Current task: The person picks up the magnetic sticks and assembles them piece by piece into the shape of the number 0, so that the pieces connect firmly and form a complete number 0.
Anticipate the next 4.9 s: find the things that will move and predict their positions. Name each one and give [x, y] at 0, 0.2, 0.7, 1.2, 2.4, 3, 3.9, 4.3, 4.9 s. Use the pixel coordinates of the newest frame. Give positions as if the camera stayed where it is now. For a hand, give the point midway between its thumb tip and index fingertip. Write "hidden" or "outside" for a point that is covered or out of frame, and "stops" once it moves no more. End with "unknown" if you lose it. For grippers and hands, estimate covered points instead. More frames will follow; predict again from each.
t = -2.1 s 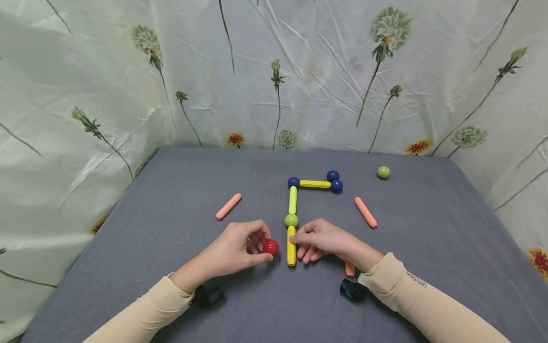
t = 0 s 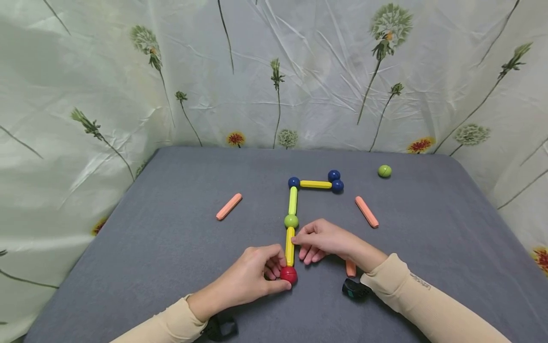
pink magnetic stick: [230, 207] [230, 207] [230, 207] [230, 207] [230, 207] [230, 207] [232, 208] [234, 208] [251, 194]
right hand: [291, 247] [296, 240] [287, 201] [264, 191] [244, 200] [231, 199] [237, 210] [240, 208] [259, 196]

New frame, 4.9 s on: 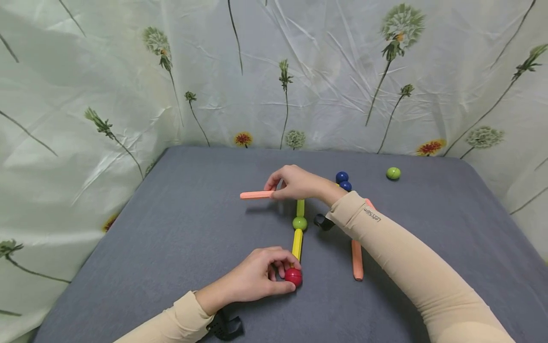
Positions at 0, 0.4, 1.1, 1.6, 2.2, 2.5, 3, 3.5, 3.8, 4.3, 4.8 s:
pink magnetic stick: [258, 194] [292, 191] [329, 233] [331, 262] [327, 283] stops
pink magnetic stick: [357, 259] [357, 259] [357, 259] [357, 259] [357, 259] [357, 259] [357, 259] [363, 261] [363, 259] [372, 254] [374, 253]
right hand: [266, 196] [302, 195] [340, 238] [343, 267] [338, 288] [335, 290] [334, 287] [350, 260] [353, 257] [360, 252] [365, 228]

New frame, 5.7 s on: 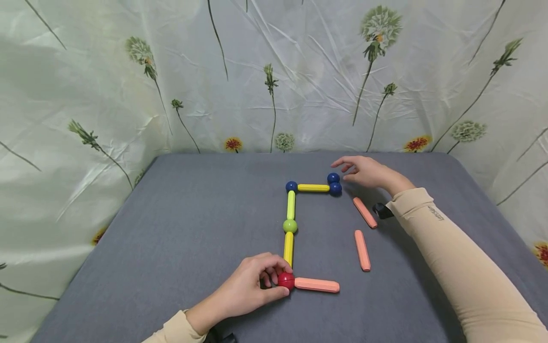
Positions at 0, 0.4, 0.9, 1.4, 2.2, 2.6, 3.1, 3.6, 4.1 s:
blue magnetic ball: [333, 178] [333, 178] [333, 179] [339, 176] [357, 219] [361, 249] [361, 278] [358, 287] [354, 292]
right hand: [337, 173] [329, 177] [329, 180] [335, 177] [354, 223] [357, 252] [358, 284] [354, 293] [351, 298]

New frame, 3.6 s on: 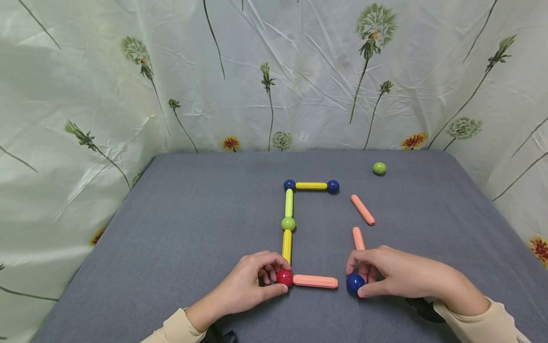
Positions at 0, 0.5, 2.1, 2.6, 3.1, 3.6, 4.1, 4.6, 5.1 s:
right hand: [352, 289] [348, 294] [343, 292] [342, 288] [350, 272] [363, 244] [358, 241] [355, 239] [352, 233]

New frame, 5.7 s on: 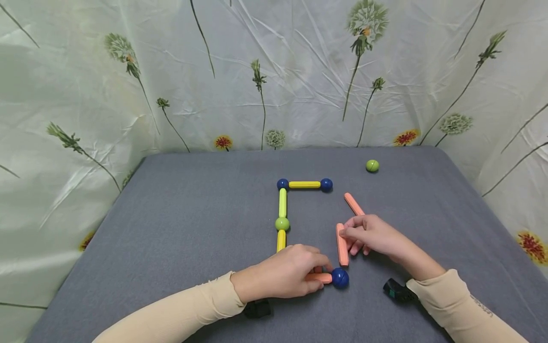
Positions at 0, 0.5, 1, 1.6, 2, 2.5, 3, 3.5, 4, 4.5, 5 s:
left hand: [326, 283] [326, 282] [327, 282] [337, 279] [338, 277] [343, 279] stops
right hand: [338, 235] [336, 238] [335, 239] [335, 239] [335, 239] [358, 204] [374, 167] [371, 164] [370, 167] [369, 167] [365, 171]

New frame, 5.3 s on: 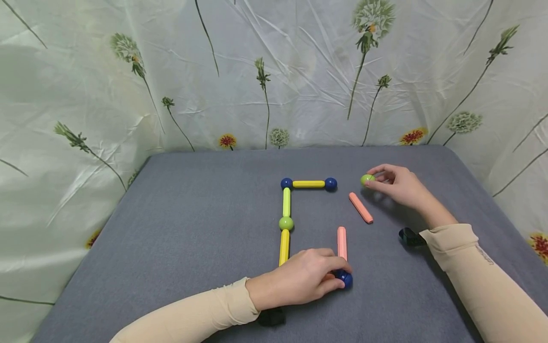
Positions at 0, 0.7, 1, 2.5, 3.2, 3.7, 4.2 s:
green magnetic ball: [367, 181] [349, 202] [345, 208] [339, 221] stops
left hand: [347, 282] [347, 282] [346, 282] [346, 281] [333, 242] [312, 195] [305, 181]
right hand: [365, 179] [346, 202] [342, 209] [337, 219] [348, 211] [355, 204] [360, 200]

